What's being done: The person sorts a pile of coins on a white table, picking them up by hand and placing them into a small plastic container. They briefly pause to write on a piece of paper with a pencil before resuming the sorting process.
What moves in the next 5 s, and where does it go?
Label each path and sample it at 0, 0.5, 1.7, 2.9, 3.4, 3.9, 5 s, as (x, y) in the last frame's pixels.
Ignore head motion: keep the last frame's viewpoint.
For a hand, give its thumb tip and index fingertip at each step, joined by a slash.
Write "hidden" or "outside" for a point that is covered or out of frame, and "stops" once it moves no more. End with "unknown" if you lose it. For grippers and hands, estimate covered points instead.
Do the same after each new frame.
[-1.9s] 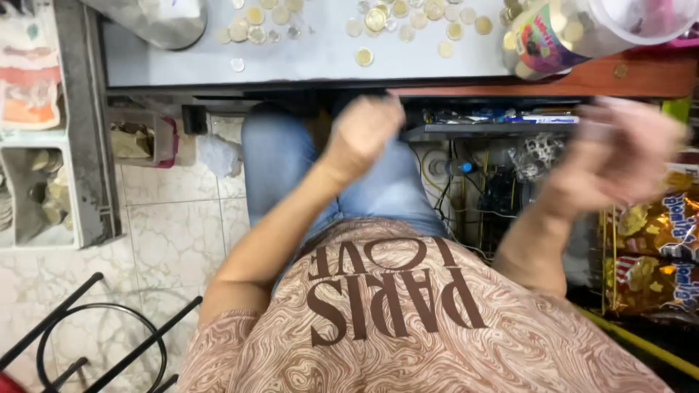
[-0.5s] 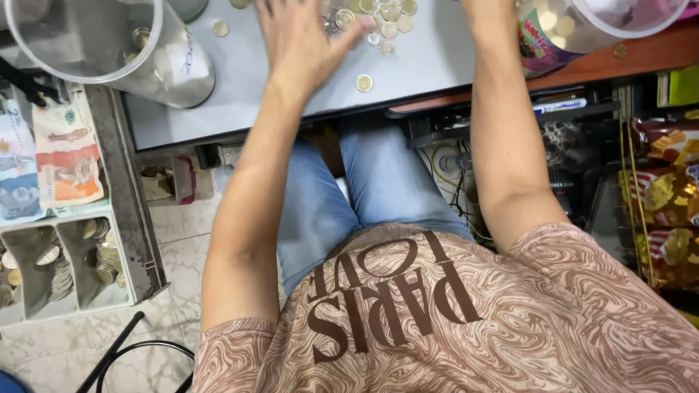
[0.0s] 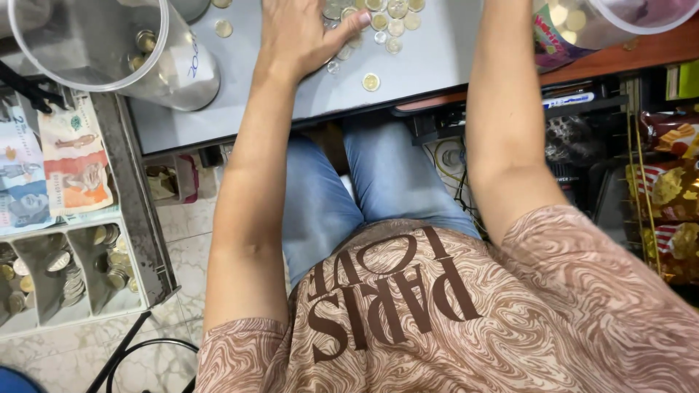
small clear plastic cup: (190, 9) (190, 9) hidden hidden hidden (354, 126) (347, 139)
pile of mixed coins: (373, 20) (368, 17) (327, 51) (277, 62) (277, 62) hidden hidden

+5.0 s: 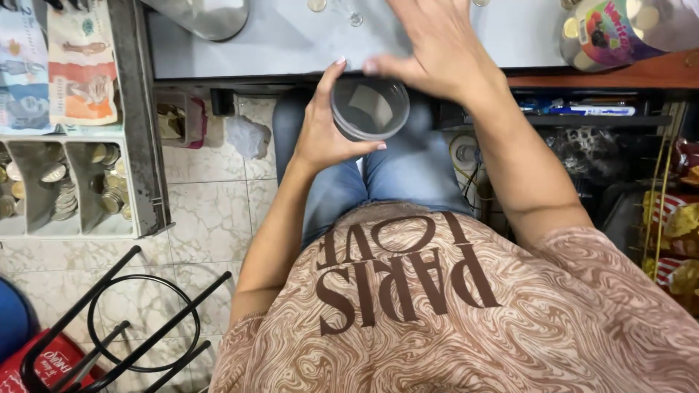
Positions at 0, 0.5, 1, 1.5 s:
small clear plastic cup: (370, 107) (366, 106) (364, 107) (331, 110)
left hand: (383, 148)/(338, 65) (380, 144)/(333, 63) (377, 146)/(336, 66) (362, 141)/(298, 62)

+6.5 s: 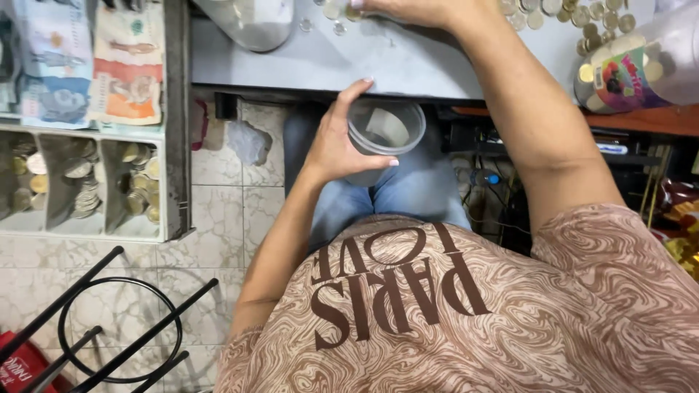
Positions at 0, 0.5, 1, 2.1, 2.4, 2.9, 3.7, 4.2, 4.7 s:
small clear plastic cup: (386, 129) (388, 134) (398, 138) (378, 132) (376, 135) (395, 132) stops
shiny silver coin: hidden (384, 94) (384, 94) (369, 94) hidden hidden hidden hidden hidden
left hand: (394, 164)/(367, 84) (395, 166)/(371, 87) (405, 173)/(385, 78) (395, 166)/(358, 83) (396, 166)/(355, 81) (409, 165)/(379, 82) stops

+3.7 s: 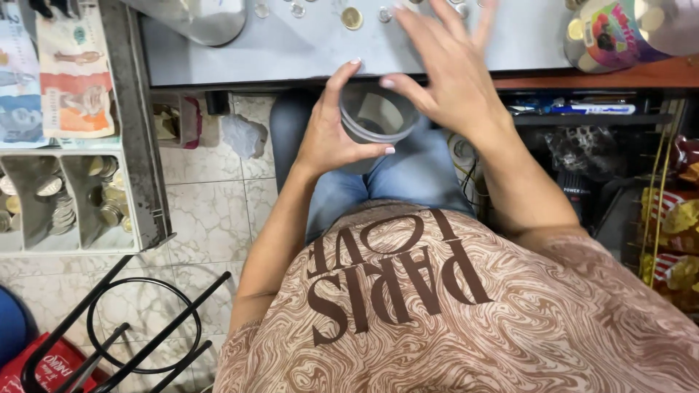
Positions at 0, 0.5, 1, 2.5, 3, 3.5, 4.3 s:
right hand: (379, 84)/(396, 15) (366, 68)/(387, 3) unknown

